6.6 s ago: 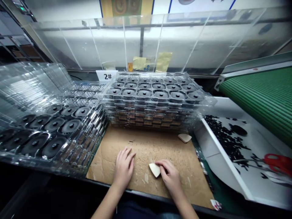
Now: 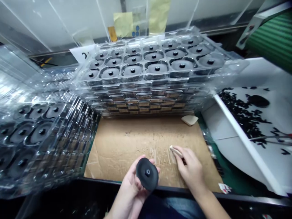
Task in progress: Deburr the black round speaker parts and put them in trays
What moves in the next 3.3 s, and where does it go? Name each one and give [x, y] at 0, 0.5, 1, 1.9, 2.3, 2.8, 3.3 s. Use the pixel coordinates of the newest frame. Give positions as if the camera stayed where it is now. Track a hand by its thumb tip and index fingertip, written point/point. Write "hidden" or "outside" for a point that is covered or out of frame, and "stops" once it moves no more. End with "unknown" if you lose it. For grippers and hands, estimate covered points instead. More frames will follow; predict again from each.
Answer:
white wedge sponge: [176, 152] [151, 168] [132, 188] outside [164, 193] outside [149, 209]
black round speaker part: [147, 173] [150, 179] [150, 208] [125, 215] [125, 194] [137, 207] outside
left hand: [140, 180]/[144, 157] [149, 173]/[147, 153] [139, 201]/[154, 175] outside/[125, 184] [110, 202]/[123, 173] [136, 212]/[137, 179] outside/[149, 191]
right hand: [177, 151]/[174, 147] [155, 180]/[144, 168] [157, 190]/[140, 181] outside [166, 201]/[159, 190] outside outside

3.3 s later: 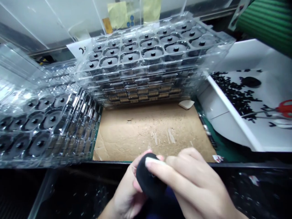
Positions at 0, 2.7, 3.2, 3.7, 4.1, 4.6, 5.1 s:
white wedge sponge: [151, 162] [162, 167] [148, 169] [124, 178] [157, 158] [127, 162] [125, 175]
black round speaker part: [151, 176] [143, 181] [149, 181] [144, 194] [133, 165] [139, 177] [144, 189]
left hand: [145, 176]/[151, 154] [132, 183]/[144, 158] [142, 181]/[155, 168] [134, 177]/[147, 160] [120, 170]/[131, 149] [132, 172]/[139, 151] [136, 170]/[149, 160]
right hand: [171, 175]/[153, 167] [168, 157]/[161, 155] [154, 170]/[140, 170] [152, 170]/[137, 168] [162, 155]/[158, 151] [140, 169]/[127, 162] [147, 168]/[133, 169]

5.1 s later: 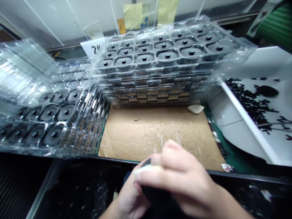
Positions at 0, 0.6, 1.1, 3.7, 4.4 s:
white wedge sponge: [142, 172] [184, 156] [159, 152] [139, 183] [134, 157]
black round speaker part: [155, 189] [156, 178] [147, 166] [152, 184] [145, 169]
left hand: [148, 168]/[160, 160] [146, 178]/[157, 157] [140, 170]/[146, 151] [152, 177]/[155, 159] [140, 161]/[144, 151]
right hand: [161, 168]/[146, 167] [182, 162]/[173, 151] [164, 152]/[155, 148] [153, 180]/[142, 177] [152, 158]/[142, 150]

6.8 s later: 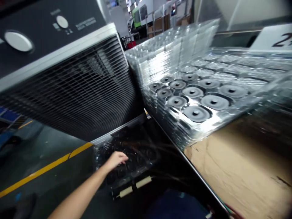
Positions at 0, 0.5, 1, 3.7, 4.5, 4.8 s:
left hand: [129, 158]/[129, 158] [106, 141]/[104, 139] [143, 163]/[149, 167] outside unknown

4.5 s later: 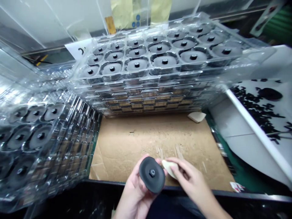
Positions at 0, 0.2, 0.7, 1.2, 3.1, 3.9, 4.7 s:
white wedge sponge: [170, 168] [151, 185] outside outside [140, 182] outside [190, 195]
black round speaker part: [152, 174] [156, 187] outside hidden [144, 218] [144, 216] outside
left hand: [145, 181]/[148, 156] [154, 190]/[155, 164] outside/[155, 189] unknown
right hand: [172, 166]/[166, 163] [166, 194]/[153, 180] outside outside [161, 206]/[143, 195] outside [190, 196]/[181, 181]

